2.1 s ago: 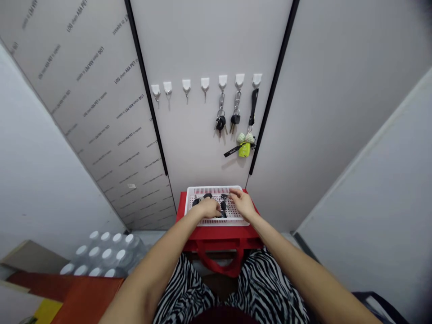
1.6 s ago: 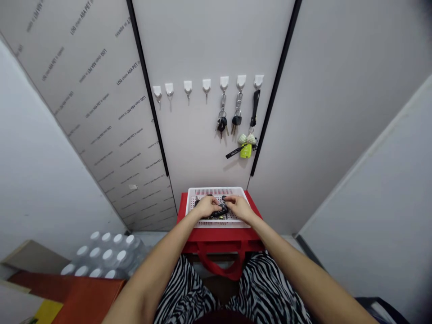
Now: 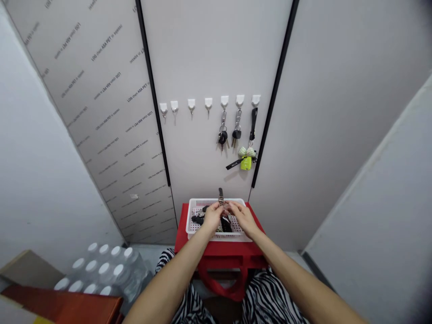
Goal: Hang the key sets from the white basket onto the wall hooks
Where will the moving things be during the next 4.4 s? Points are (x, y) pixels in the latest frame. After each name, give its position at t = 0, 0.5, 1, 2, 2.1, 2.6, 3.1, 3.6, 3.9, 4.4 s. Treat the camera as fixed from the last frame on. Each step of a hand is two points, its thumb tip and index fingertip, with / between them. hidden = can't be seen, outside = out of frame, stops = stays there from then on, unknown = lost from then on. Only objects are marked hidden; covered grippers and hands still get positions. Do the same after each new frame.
black car key fob with leather strap: (223, 211) (221, 205) (217, 186) (207, 138) stops
left hand: (225, 207)/(229, 207) (225, 207)/(227, 209) (216, 188)/(215, 187) (207, 133)/(207, 130) (205, 136)/(207, 132) (208, 201)/(210, 197) (208, 221)/(213, 217) (206, 210)/(209, 207) (205, 209)/(208, 206) (213, 215)/(216, 213)
right hand: (230, 205)/(225, 202) (221, 193)/(220, 190) (218, 171)/(220, 174) (206, 116)/(209, 120) (206, 118)/(209, 122) (221, 199)/(219, 199) (216, 228)/(214, 220) (213, 220)/(208, 221) (209, 224)/(208, 223) (223, 202)/(224, 203)

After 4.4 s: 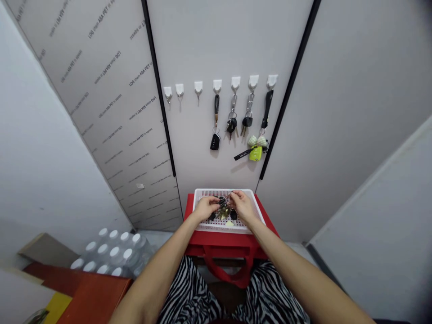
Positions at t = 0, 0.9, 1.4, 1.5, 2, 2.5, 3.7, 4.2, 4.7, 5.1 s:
key ring with brass charm: (223, 207) (223, 208) (216, 202) (215, 195) (203, 169) (184, 128) (199, 118) stops
left hand: (220, 206)/(222, 204) (217, 203)/(221, 201) (214, 193)/(214, 195) (211, 186)/(211, 188) (199, 158)/(200, 158) (178, 110)/(179, 113) (195, 103)/(195, 106) (194, 108)/(194, 106) (212, 190)/(216, 188) (208, 204)/(212, 204)
right hand: (230, 193)/(231, 194) (223, 197)/(220, 197) (218, 189)/(216, 191) (216, 184)/(215, 186) (199, 152)/(200, 154) (181, 105)/(184, 104) (201, 98)/(197, 98) (202, 97)/(200, 97) (226, 196)/(223, 197) (223, 199)/(220, 199)

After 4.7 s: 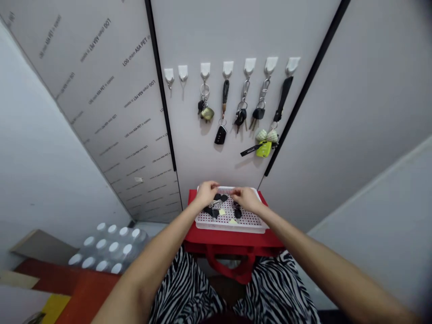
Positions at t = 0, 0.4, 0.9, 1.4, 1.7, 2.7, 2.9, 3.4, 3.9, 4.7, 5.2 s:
small bunch of black and silver keys: (217, 199) (217, 199) (217, 200) (223, 195) (224, 195) (222, 197) (220, 198) (218, 197) (200, 157) (182, 84) (183, 96)
left hand: (217, 188)/(220, 185) (212, 203)/(216, 203) (216, 200)/(218, 201) (218, 205)/(221, 198) (221, 202)/(220, 200) (218, 198)/(219, 197) (216, 196)/(219, 194) (216, 188)/(218, 190) (191, 152)/(195, 151) (172, 81)/(171, 74) (179, 100)/(175, 95)
right hand: (232, 195)/(228, 195) (228, 197)/(224, 196) (223, 200)/(218, 196) (229, 190)/(231, 192) (232, 189)/(235, 192) (230, 192)/(227, 192) (221, 201)/(219, 198) (217, 191)/(216, 194) (200, 147)/(199, 152) (182, 71)/(180, 73) (185, 83)/(182, 84)

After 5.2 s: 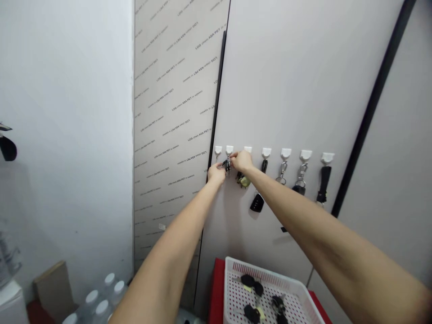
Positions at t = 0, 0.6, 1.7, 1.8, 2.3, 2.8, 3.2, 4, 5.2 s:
black-headed key on ring: (279, 310) (282, 321) (277, 300) (267, 284) (251, 258) (229, 211) (215, 166) (216, 169) (215, 170)
left hand: (226, 171)/(222, 165) (254, 291)/(257, 288) (256, 287)/(261, 283) (258, 280)/(262, 275) (250, 263)/(250, 255) (229, 207)/(231, 206) (213, 164)/(214, 163) (211, 174)/(209, 172) (262, 318)/(265, 313)
right hand: (233, 160)/(229, 159) (278, 305)/(273, 302) (274, 285)/(273, 287) (270, 278)/(269, 280) (254, 250)/(255, 251) (232, 196)/(232, 198) (218, 158)/(216, 157) (221, 163)/(217, 160) outside

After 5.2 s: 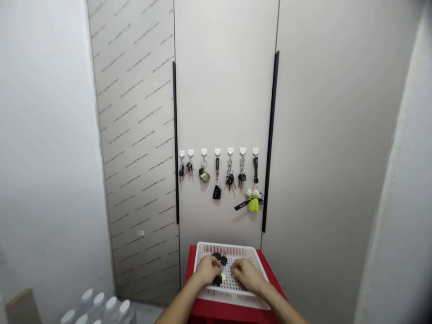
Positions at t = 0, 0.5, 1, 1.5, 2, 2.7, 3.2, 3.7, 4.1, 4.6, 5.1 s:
green charm keychain with black strap: (254, 190) (254, 190) (254, 190) (255, 190) (261, 180) (223, 259) stops
black keys on silver clip: (242, 174) (242, 174) (242, 174) (242, 174) (242, 174) (242, 174) (246, 159) hidden hidden hidden hidden
black car key fob with leather strap: (217, 181) (217, 181) (217, 181) (217, 181) (217, 181) (217, 181) (217, 181) (217, 181) (220, 165) (224, 232) hidden
key ring with brass charm: (204, 173) (204, 173) (204, 173) (204, 173) (204, 173) (204, 173) (204, 173) (207, 171) (200, 161) (220, 226) hidden
left hand: (219, 273)/(221, 269) (224, 226)/(216, 207) (238, 192)/(219, 165) (227, 195)/(225, 191) (238, 174)/(231, 169) (231, 172)/(236, 173) (220, 220)/(221, 213) (207, 169)/(206, 166) (199, 146)/(199, 145) (218, 216)/(220, 212) (185, 170)/(182, 165)
right hand: (235, 272)/(232, 277) (234, 232)/(232, 213) (249, 194)/(261, 167) (256, 171)/(258, 171) (260, 149)/(257, 152) (245, 176)/(245, 175) (240, 153)/(241, 158) unknown

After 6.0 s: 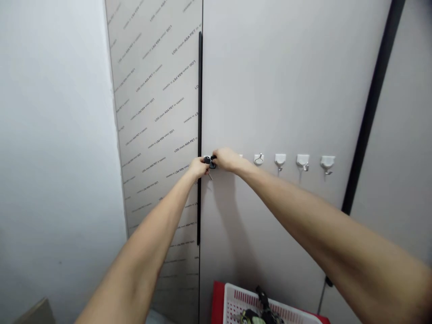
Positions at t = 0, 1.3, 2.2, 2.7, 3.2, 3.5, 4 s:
green charm keychain with black strap: (259, 311) (259, 311) (259, 311) (261, 321) (270, 295) outside (320, 281)
left hand: (207, 169)/(209, 167) (282, 199)/(295, 242) (261, 311)/(259, 309) (266, 301)/(267, 316) (291, 317)/outside (309, 322)/outside (273, 183)/(269, 174)
right hand: (215, 161)/(215, 162) (354, 214)/(361, 263) (294, 323)/outside (274, 312)/(270, 315) (286, 301)/(282, 302) (300, 294)/(296, 306) (335, 240)/(312, 240)

